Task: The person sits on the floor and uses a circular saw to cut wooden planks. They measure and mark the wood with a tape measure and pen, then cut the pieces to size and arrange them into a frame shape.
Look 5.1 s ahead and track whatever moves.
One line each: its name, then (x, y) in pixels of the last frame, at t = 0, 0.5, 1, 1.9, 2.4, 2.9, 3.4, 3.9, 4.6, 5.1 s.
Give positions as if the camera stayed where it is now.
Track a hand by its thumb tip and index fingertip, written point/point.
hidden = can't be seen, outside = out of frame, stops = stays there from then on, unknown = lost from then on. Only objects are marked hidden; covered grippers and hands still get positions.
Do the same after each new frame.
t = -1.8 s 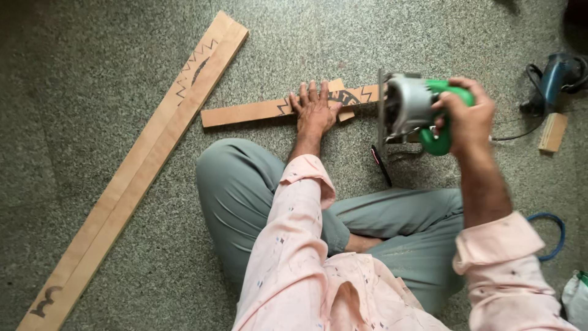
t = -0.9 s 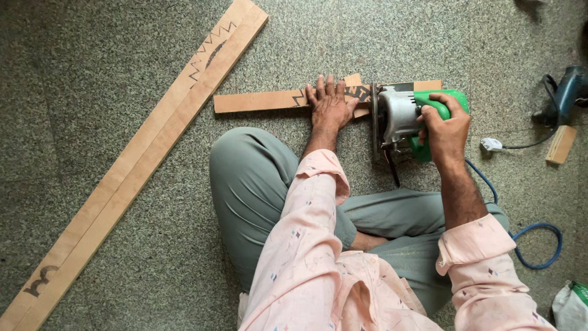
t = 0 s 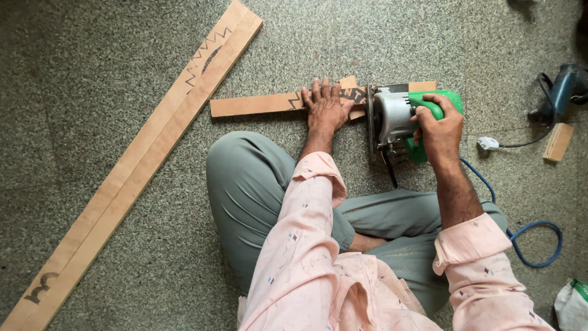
green circular saw: (406, 119) (406, 117) (405, 115) (403, 109) (401, 100) (424, 55) (478, 80) (487, 96) (471, 94) (471, 94)
short wooden piece with zigzag mark: hidden hidden hidden hidden hidden (396, 94) (396, 94) (397, 101) (408, 170) (352, 152)
left hand: (352, 101)/(337, 85) (352, 100)/(337, 84) (352, 100)/(336, 84) (350, 101)/(335, 84) (350, 101)/(335, 83) (345, 102)/(330, 85) (343, 111)/(326, 91) (370, 97)/(374, 88) (407, 165)/(412, 157) (262, 130)/(263, 135)
right hand: (419, 109)/(423, 97) (419, 106)/(423, 94) (418, 104)/(421, 92) (416, 98)/(420, 86) (419, 89)/(423, 74) (470, 32)/(473, 24) (536, 86)/(521, 84) (538, 117)/(524, 113) (407, 185)/(416, 153) (347, 176)/(359, 151)

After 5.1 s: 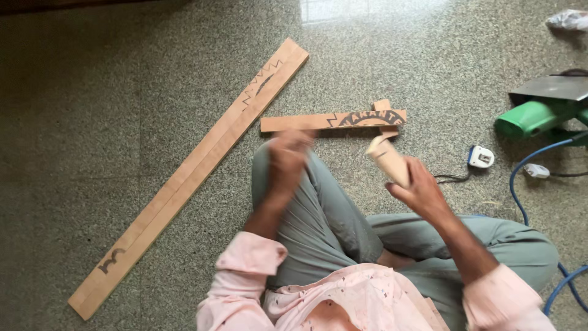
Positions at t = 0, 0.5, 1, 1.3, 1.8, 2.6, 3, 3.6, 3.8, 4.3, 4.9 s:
medium wooden plank with black lettering: (334, 120) (330, 131) (381, 192) stops
short wooden piece with zigzag mark: (390, 163) (349, 124) (350, 109) (316, 75) (298, 40) (347, 81) (312, 65) (313, 61) (320, 72) stops
long wooden plank with zigzag and 'm' markings: (182, 172) (182, 172) (182, 172) (182, 172) (182, 172) (182, 172) (193, 157) (194, 154) (187, 159) stops
long plain wooden plank: (193, 182) (193, 182) (199, 172) (200, 163) (204, 160) (240, 184) (240, 184) (240, 184) (240, 184) (238, 180) (243, 169)
left hand: (308, 135)/(309, 141) (249, 135)/(228, 110) (251, 139)/(242, 123) (237, 148)/(219, 138) (240, 152)/(218, 144) (247, 144)/(230, 129) (236, 116)/(220, 105) (238, 117)/(222, 105) (238, 136)/(217, 123) (248, 213)/(236, 198) (249, 208)/(234, 196)
right hand: (386, 184)/(398, 163) (358, 139)/(360, 122) (345, 127)/(356, 120) (314, 92)/(321, 84) (297, 59)/(299, 55) (344, 99)/(354, 86) (316, 82)/(322, 64) (319, 81)/(323, 60) (343, 71)/(348, 61) (353, 103)/(359, 99) (349, 96)/(354, 93)

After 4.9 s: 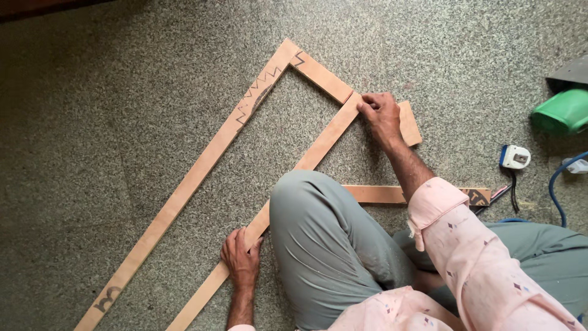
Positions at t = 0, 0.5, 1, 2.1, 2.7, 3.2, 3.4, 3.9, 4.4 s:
long plain wooden plank: (256, 226) (257, 226) (237, 254) stops
blue and white tape measure: (514, 157) (514, 157) (512, 154) (420, 244) (480, 208) (460, 191) (457, 187) (457, 180) (453, 181)
left hand: (261, 240)/(243, 228) (262, 241)/(244, 228) (253, 247)/(251, 236) (406, 235)/(402, 217) (250, 90)/(250, 98) (309, 180)/(309, 158) (310, 184)/(309, 161) (309, 180)/(309, 157) (310, 180)/(308, 156)
right hand: (360, 104)/(364, 98) (358, 103)/(363, 98) (499, 159)/(525, 139) (415, 242)/(411, 207) (467, 205)/(466, 197) (444, 182)/(444, 180) (441, 179)/(441, 177) (442, 170)/(444, 168) (438, 171)/(439, 170)

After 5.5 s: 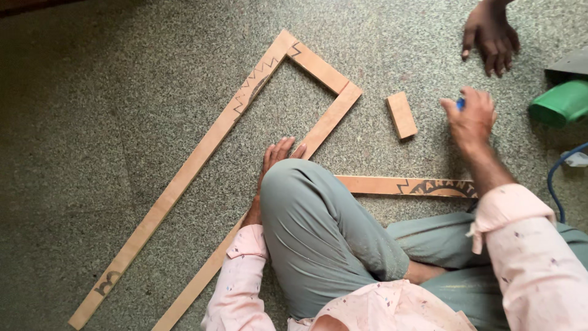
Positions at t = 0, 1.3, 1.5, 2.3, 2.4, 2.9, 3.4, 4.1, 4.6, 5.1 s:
medium wooden plank with black lettering: (397, 186) (404, 189) (413, 139) (453, 136) (449, 136) (433, 132) (449, 117) (391, 80) (368, 124) (372, 129)
short wooden piece with zigzag mark: (318, 67) (394, 191) (402, 142) (445, 133) (446, 134) (446, 134) (473, 126) (513, 112) (487, 115) (433, 142)
long plain wooden plank: (234, 235) (230, 216) (232, 211) (248, 169) stops
small wooden block: (401, 116) (401, 116) (409, 105) (409, 74) stops
left hand: (303, 168)/(303, 145) (272, 158)/(265, 139) (251, 151)/(240, 138) (395, 109)/(398, 93) (379, 116)/(384, 102) (363, 114)/(366, 106) (460, 111)/(449, 80) (379, 50)/(342, 41) (331, 101)/(305, 98) (392, 129)/(399, 120)
right hand: (441, 102)/(461, 91) (398, 194)/(400, 179) (405, 141)/(409, 134) (439, 148)/(447, 127) (439, 146)/(451, 120) (437, 146)/(445, 123) (457, 150)/(450, 121) (494, 133)/(479, 126) (467, 138)/(474, 126) (437, 154)/(438, 133)

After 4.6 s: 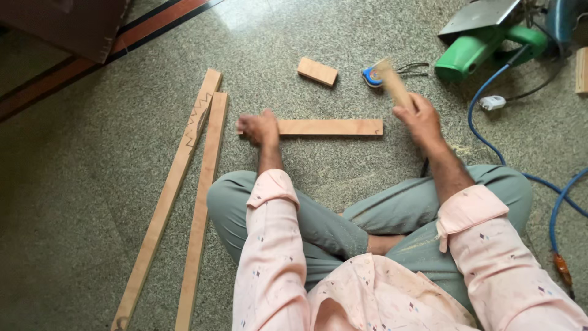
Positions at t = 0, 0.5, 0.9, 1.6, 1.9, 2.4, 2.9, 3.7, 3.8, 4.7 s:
medium wooden plank with black lettering: (311, 127) (310, 130) (304, 129) (306, 129) (305, 130) (304, 130) (302, 131) (304, 132) (304, 131) (323, 126)
short wooden piece with zigzag mark: (396, 88) (357, 128) (352, 118) (357, 119) (357, 120) (357, 121) (355, 122) (356, 123) (356, 121) (370, 116)
left hand: (268, 115)/(247, 119) (331, 125)/(334, 115) (341, 132)/(337, 108) (341, 133)/(343, 112) (341, 133)/(342, 114) (340, 134)/(343, 113) (337, 135)/(341, 114) (339, 133)/(340, 117) (341, 132)/(341, 118) (357, 119)/(356, 113)
right hand: (397, 113)/(405, 101) (377, 137)/(370, 117) (379, 123)/(391, 107) (385, 125)/(388, 121) (386, 125)/(387, 121) (385, 128)/(386, 125) (385, 130)/(383, 125) (384, 133)/(384, 123) (382, 134)/(383, 127) (394, 119)/(392, 108)

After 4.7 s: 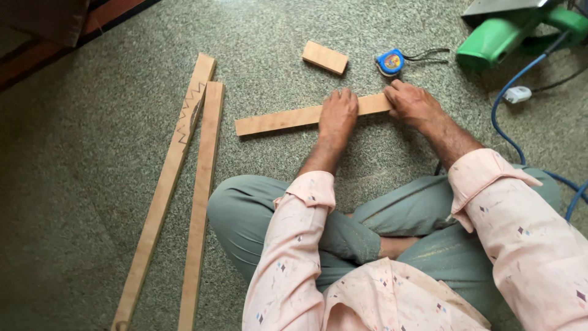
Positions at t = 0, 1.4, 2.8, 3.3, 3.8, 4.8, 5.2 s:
medium wooden plank with black lettering: (314, 115) (314, 110) (314, 110) (314, 110) (319, 108) (274, 21) (335, 35)
short wooden piece with zigzag mark: (366, 105) (363, 103) (350, 99) (368, 142) (361, 153) stops
blue and white tape measure: (390, 63) (390, 63) (390, 63) (390, 63) (388, 57) (415, 66) (415, 66)
dark pen: (437, 168) (434, 148) (304, 73) (419, 144) (410, 132) stops
small wooden block: (325, 58) (325, 58) (325, 58) (325, 58) (325, 58) (311, 56) (324, 89)
left hand: (351, 108)/(350, 101) (365, 108)/(367, 90) (376, 95)/(369, 82) (378, 146)/(375, 135) (305, 109)/(298, 93) (285, 75)/(259, 63) (312, 83)/(300, 56)
right hand: (391, 109)/(390, 97) (428, 145)/(442, 144) (311, 67)/(316, 62) (418, 129)/(431, 125) (386, 81)/(378, 63) (315, 78)/(327, 59) (327, 96)/(329, 77)

